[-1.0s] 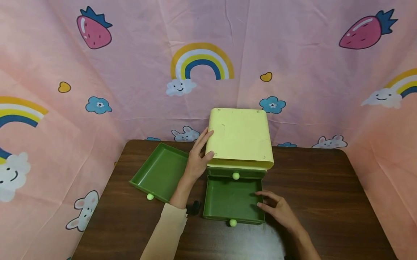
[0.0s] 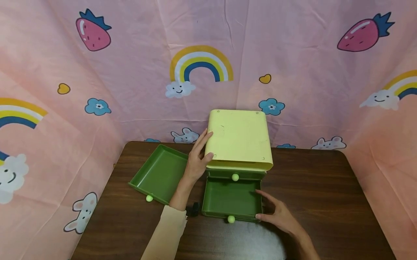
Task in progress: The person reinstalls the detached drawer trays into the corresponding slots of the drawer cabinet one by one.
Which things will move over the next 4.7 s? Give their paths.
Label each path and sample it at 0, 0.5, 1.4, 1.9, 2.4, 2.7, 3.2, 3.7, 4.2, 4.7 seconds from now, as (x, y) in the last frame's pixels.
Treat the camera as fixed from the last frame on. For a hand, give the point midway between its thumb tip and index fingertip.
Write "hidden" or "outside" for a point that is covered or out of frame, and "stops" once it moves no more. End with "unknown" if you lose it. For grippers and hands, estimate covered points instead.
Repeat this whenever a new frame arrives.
green drawer tray with round knob: (232, 199) (233, 198) (233, 195) (234, 192) (234, 191) (233, 189) (233, 188) (233, 186) (233, 185) (233, 182)
right hand: (249, 201) (250, 200) (249, 198) (251, 193) (253, 191) (254, 186) (255, 183) (256, 176) (255, 174) (252, 173)

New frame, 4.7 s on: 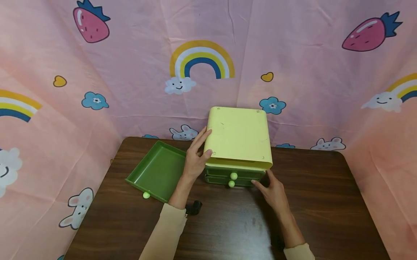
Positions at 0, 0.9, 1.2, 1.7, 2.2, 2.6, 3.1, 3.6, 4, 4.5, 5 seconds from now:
left hand: (205, 139) (200, 140) (197, 143) (192, 147) (186, 151) (174, 153) (168, 156) (156, 159) (150, 160) (143, 161) (139, 163)
right hand: (251, 172) (248, 175) (247, 175) (252, 174) (256, 172) (262, 168) (266, 163) (268, 159) (267, 157) (261, 152) (262, 151)

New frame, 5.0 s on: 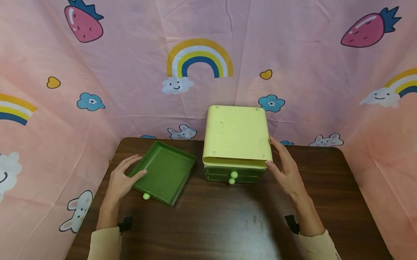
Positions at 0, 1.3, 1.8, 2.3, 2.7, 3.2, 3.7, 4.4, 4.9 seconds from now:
left hand: (137, 164) (138, 169) (136, 169) (136, 168) (134, 168) (131, 172) (130, 174) (133, 177) (129, 178)

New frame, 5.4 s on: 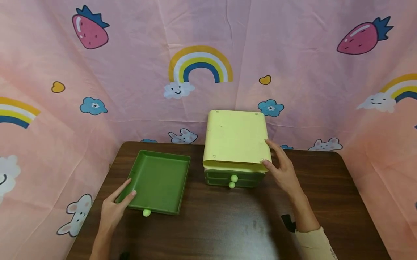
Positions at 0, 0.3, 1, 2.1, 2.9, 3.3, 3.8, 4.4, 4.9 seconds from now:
green drawer tray with round knob: (156, 182) (156, 184) (159, 189) (160, 196) (165, 203) (167, 207) (170, 208) (179, 208) (184, 209)
left hand: (125, 184) (125, 185) (127, 191) (126, 200) (131, 207) (133, 211) (135, 212) (144, 213) (149, 218)

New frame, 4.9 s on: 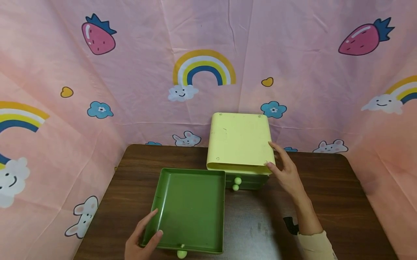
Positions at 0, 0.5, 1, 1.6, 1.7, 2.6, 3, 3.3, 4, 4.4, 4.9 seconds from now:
green drawer tray with round knob: (188, 211) (193, 211) (199, 211) (207, 212) (209, 213) (219, 213) (228, 214) (232, 214) (238, 210) (240, 209) (243, 205)
left hand: (153, 219) (158, 224) (163, 224) (170, 224) (172, 225) (185, 228) (193, 229) (197, 230) (203, 226) (205, 225) (209, 221)

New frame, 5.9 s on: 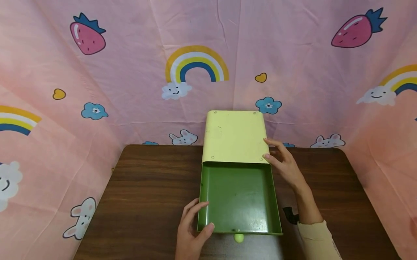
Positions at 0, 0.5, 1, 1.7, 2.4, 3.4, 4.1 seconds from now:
green drawer tray with round knob: (238, 199) (239, 197) (239, 194) (239, 191) (239, 189) (239, 185) (238, 183)
left hand: (204, 211) (204, 210) (205, 207) (206, 203) (205, 198) (204, 189) (204, 184)

